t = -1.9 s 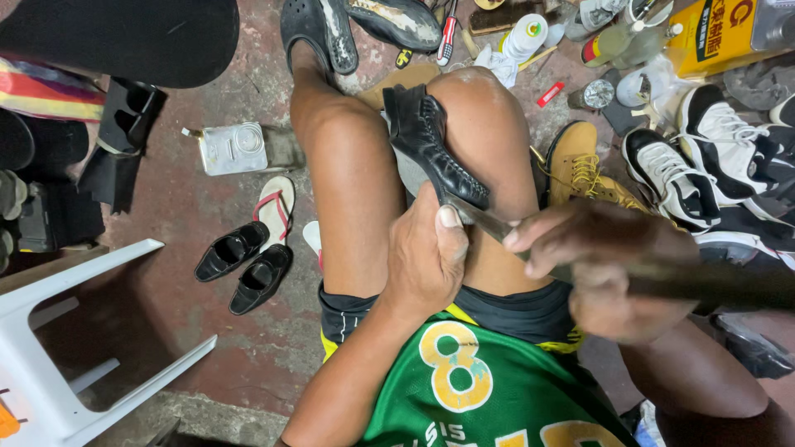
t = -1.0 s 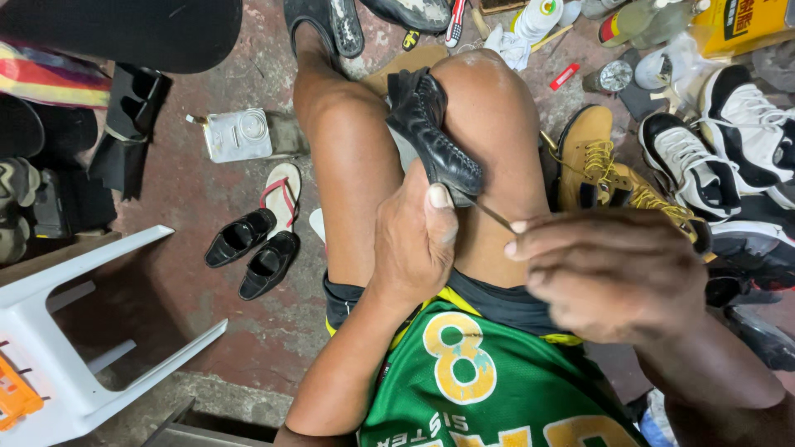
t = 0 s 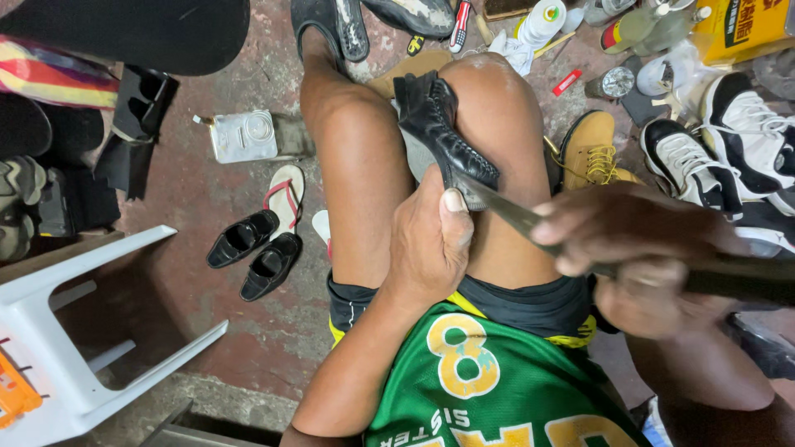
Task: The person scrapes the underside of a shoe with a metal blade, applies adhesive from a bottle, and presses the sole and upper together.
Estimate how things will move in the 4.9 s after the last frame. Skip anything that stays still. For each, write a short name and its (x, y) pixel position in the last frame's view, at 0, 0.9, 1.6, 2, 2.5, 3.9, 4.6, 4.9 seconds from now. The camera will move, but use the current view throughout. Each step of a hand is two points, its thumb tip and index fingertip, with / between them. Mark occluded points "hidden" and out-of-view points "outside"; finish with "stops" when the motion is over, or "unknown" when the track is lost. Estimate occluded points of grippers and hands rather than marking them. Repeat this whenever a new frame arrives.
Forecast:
black leather loafer: (441, 137) (370, 146) (167, 61) outside outside (362, 23) (367, 0) (364, 4)
long metal blade: (596, 258) (388, 199) (437, 128) (436, 173) (413, 146) stops
left hand: (457, 194)/(464, 178) (359, 206)/(364, 182) (72, 78)/(104, 42) (172, 39)/(215, 20) (231, 23)/(262, 3) (356, 33)/(326, 14) (329, 33)/(339, 29) (322, 29)/(333, 20)
right hand: (642, 270)/(599, 249) (405, 235)/(396, 170) (438, 105)/(433, 118) (437, 168)/(439, 168) (471, 7)/(463, 54) (379, 17)/(405, 70) (361, 18)/(397, 84) (357, 28)/(388, 87)

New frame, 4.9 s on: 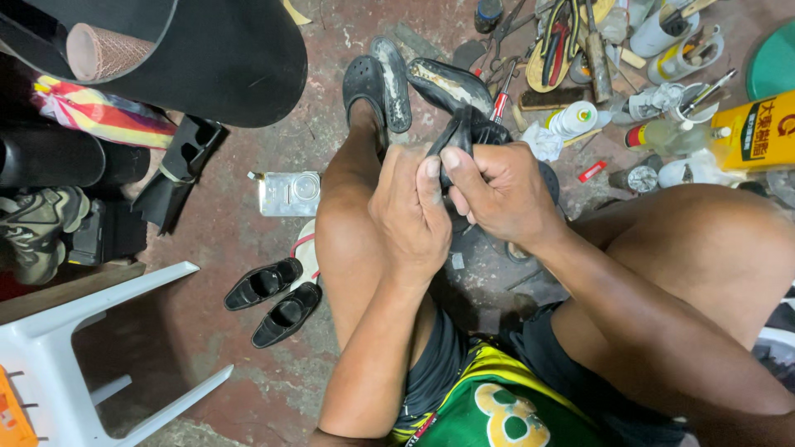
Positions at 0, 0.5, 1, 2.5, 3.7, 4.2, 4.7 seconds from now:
black leather loafer: (462, 139) (476, 152) (478, 172) (433, 127) (410, 157) (463, 237) (467, 235)
long metal blade: (466, 233) (466, 233) hidden hidden (699, 315) hidden hidden
left hand: (430, 160)/(436, 149) (438, 147)/(448, 157) (464, 165)/(463, 162) (349, 132)/(373, 141) (353, 196)/(368, 205) (446, 244)/(423, 222) (422, 238)/(422, 227)
right hand: (450, 153)/(464, 198) (469, 161)/(471, 203) (496, 148)/(490, 196) (454, 201)/(460, 212) (753, 224)/(732, 204) unknown

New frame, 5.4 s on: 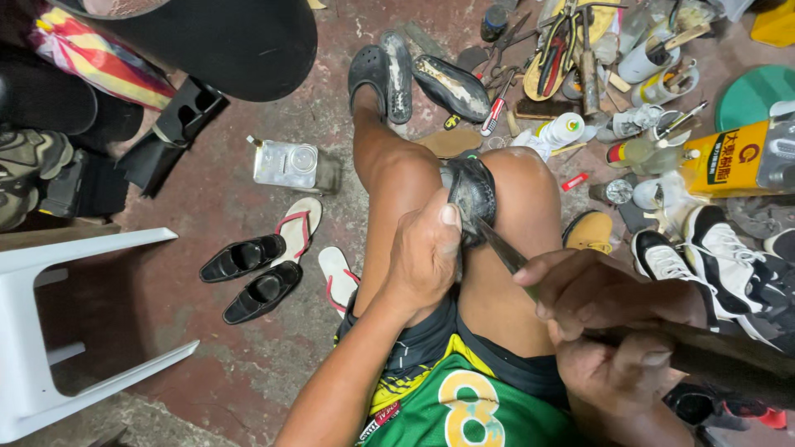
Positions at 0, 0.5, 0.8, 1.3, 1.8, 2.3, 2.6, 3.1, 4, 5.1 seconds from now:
black leather loafer: (470, 196) (483, 197) (486, 198) (492, 200) (491, 201) (491, 197) (486, 197) (475, 195) (486, 179) (476, 184)
long metal blade: (609, 333) (587, 342) (616, 348) (617, 346) (647, 357) (630, 331) (639, 311) (650, 324) (620, 330) (638, 309)
left hand: (452, 208)/(463, 210) (474, 211)/(478, 213) (479, 212)/(482, 213) (486, 217)/(485, 222) (482, 218)/(486, 218) (490, 227)/(492, 224) (480, 217)/(483, 216) (494, 232)/(449, 218) (472, 197)/(482, 183) (493, 206)/(460, 200)
right hand: (654, 358)/(597, 307) (574, 349)/(558, 332) (626, 373)/(572, 331) (621, 371)/(567, 324) (702, 400)/(612, 335) (655, 344)/(588, 309) (662, 345)/(582, 292) (702, 364)/(622, 306) (661, 353)/(593, 311) (760, 332)/(673, 289)

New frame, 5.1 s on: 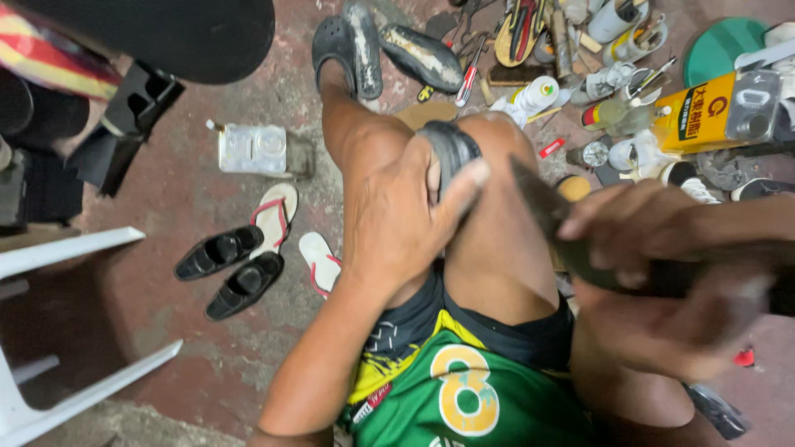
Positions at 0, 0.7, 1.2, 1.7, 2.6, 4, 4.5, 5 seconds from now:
black leather loafer: (447, 151) (244, 76) (307, 19) (400, 70) (442, 85) (451, 108) (456, 121) (452, 103)
long metal blade: (615, 263) (419, 185) (424, 202) (393, 188) hidden hidden hidden hidden
left hand: (466, 173)/(433, 170) (189, 110)/(207, 70) (224, 47)/(275, 38) (337, 75)/(362, 69) (428, 91)/(430, 72) (419, 83)/(429, 93) (444, 99)/(438, 103) (429, 91)/(428, 99)
right hand: (736, 277)/(649, 242) (422, 178)/(419, 181) (433, 196)/(433, 198) (517, 63)/(502, 112) (453, 84)/(440, 131) (446, 116)/(454, 153) (471, 113)/(460, 145) (448, 108)/(451, 158)

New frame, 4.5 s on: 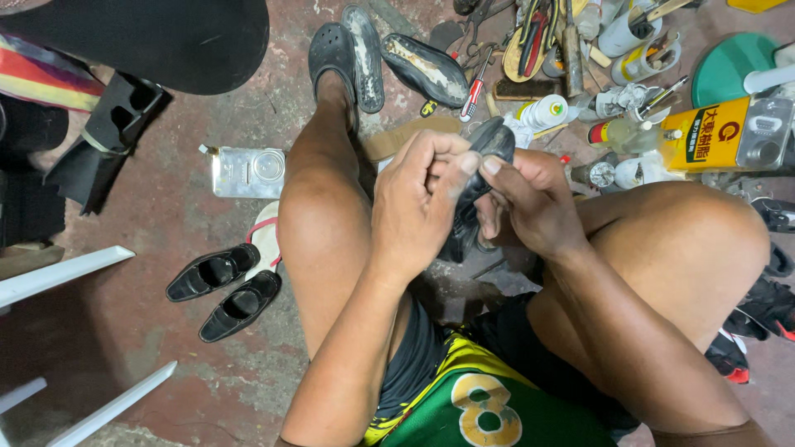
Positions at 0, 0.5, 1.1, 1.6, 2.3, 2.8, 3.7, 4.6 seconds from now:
black leather loafer: (478, 174) (475, 157) (487, 177) (485, 181) (463, 209) (484, 191) (328, 190) (291, 209)
left hand: (470, 157)/(460, 157) (454, 149)/(451, 154) (466, 150)/(470, 159) (472, 175)/(476, 153) (436, 166)/(440, 162) (445, 161)/(433, 157) (363, 184)/(353, 173) (342, 200)/(334, 197)
right hand: (493, 165)/(479, 194) (470, 161)/(470, 207) (496, 170)/(496, 212) (532, 137)/(516, 175) (520, 159)/(546, 212) (534, 145)/(505, 168) (426, 164)/(408, 145) (444, 196)/(446, 204)

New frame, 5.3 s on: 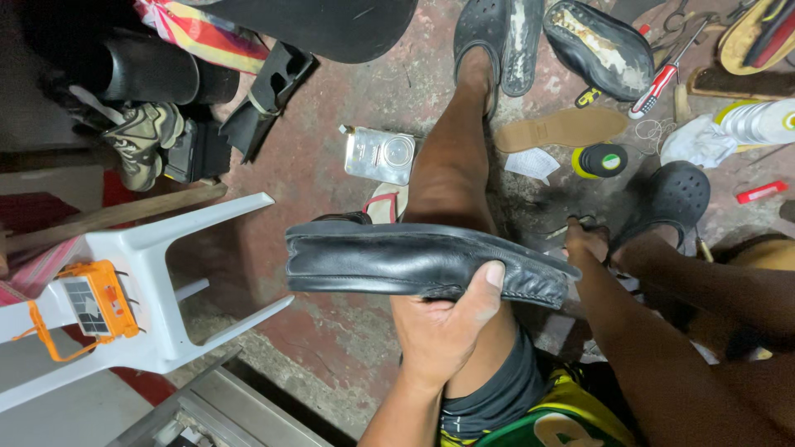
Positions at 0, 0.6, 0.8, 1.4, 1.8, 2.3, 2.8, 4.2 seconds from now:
black leather loafer: (429, 261) (435, 279) (437, 290) (554, 289) (587, 306) (605, 313) (598, 312) (590, 319)
long metal blade: (559, 232) (594, 206) (720, 220) outside outside outside outside outside
left hand: (495, 274)/(488, 269) (499, 289)/(483, 275) (513, 307)/(498, 293) (673, 337)/(656, 323) (700, 359)/(690, 349) (720, 370)/(704, 359) (715, 374)/(698, 362) (694, 372)/(683, 352)
right hand: (570, 218)/(591, 232) (626, 203)/(640, 188) (764, 225)/(791, 202) unknown

